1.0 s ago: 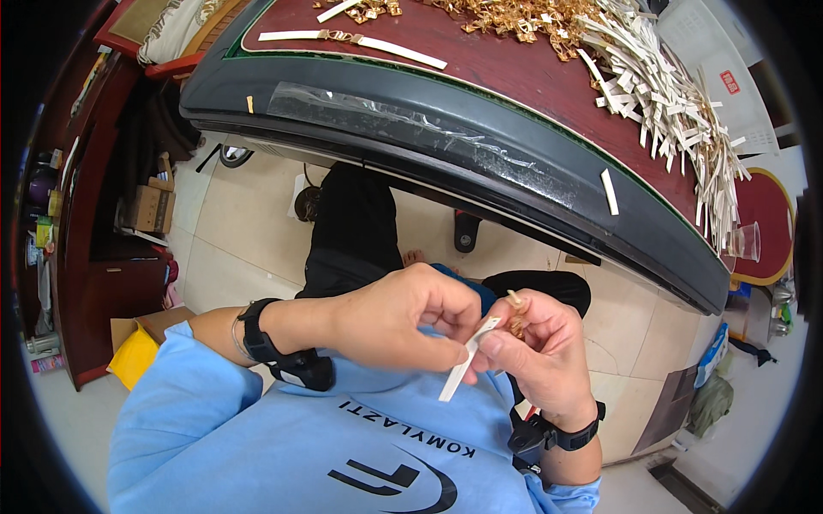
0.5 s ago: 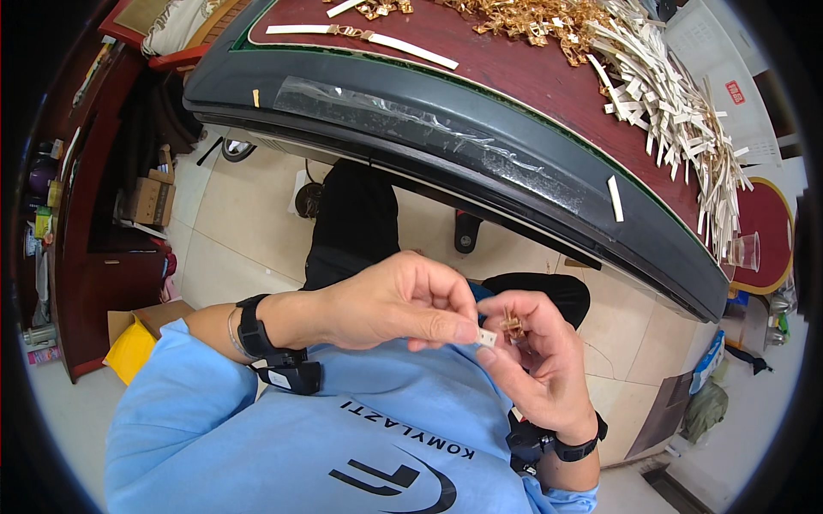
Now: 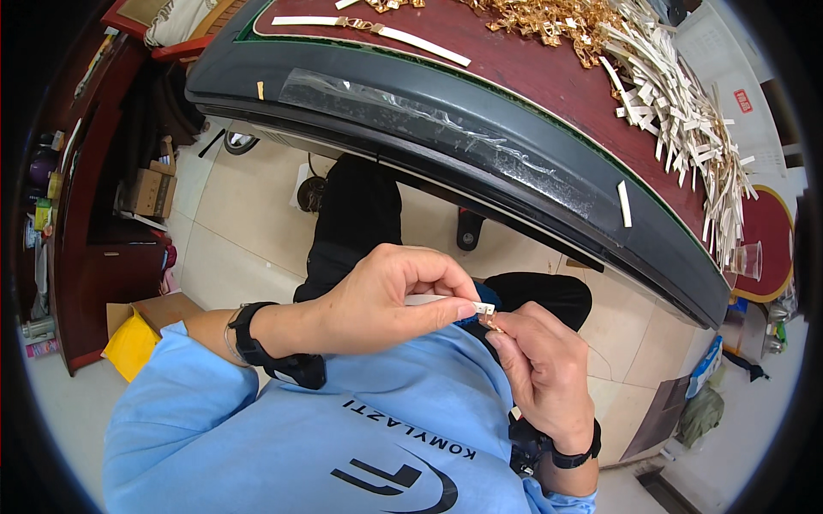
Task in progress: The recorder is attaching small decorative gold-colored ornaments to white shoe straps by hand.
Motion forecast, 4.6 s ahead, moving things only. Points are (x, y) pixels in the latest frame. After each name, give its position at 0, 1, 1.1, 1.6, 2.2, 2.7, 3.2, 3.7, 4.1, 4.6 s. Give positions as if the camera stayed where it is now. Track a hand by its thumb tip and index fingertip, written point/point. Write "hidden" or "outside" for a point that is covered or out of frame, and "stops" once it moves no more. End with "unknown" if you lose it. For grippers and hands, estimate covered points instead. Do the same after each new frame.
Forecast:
white shoe strap: (445, 302) (439, 313) (437, 310) (431, 316) (440, 305) (467, 296) (438, 302) (448, 294) (440, 306) (498, 261)
gold ornament: (491, 324) (468, 353) (470, 349) (469, 341) (485, 316) (492, 311) (493, 321) (505, 308) (510, 338) (567, 320)
left hand: (466, 311)/(471, 302) (455, 343)/(457, 335) (456, 340)/(456, 334) (454, 332)/(465, 336) (466, 323)/(475, 309) (466, 305)/(480, 298) (465, 316)/(481, 313) (478, 307)/(487, 286) (462, 336)/(462, 320) (468, 329)/(478, 329)
right hand: (488, 343)/(493, 321) (475, 371)/(477, 348) (477, 367)/(479, 347) (477, 354)/(485, 343) (484, 328)/(490, 312) (495, 318)/(500, 303) (492, 329)/(496, 320) (502, 312)/(511, 284) (492, 335)/(500, 326) (547, 309)/(566, 308)

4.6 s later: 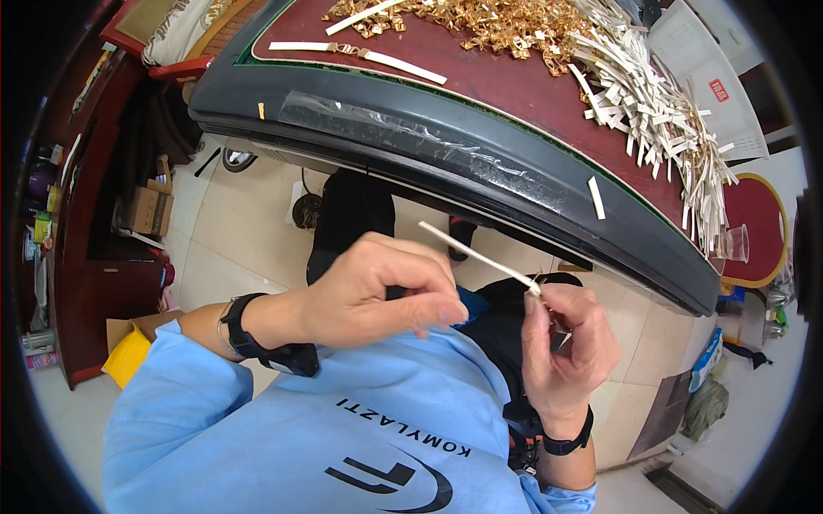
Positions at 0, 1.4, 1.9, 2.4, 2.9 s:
white shoe strap: (478, 256) (461, 256) (463, 258) (458, 292) (452, 252)
left hand: (452, 314)/(462, 315) (496, 298)/(511, 297) (502, 300)/(518, 294) (496, 288)/(514, 283) (489, 297)/(503, 288)
right hand: (527, 298)/(544, 294) (513, 300)/(518, 283) (514, 298)/(528, 280) (508, 295)/(524, 280) (511, 295)/(509, 277)

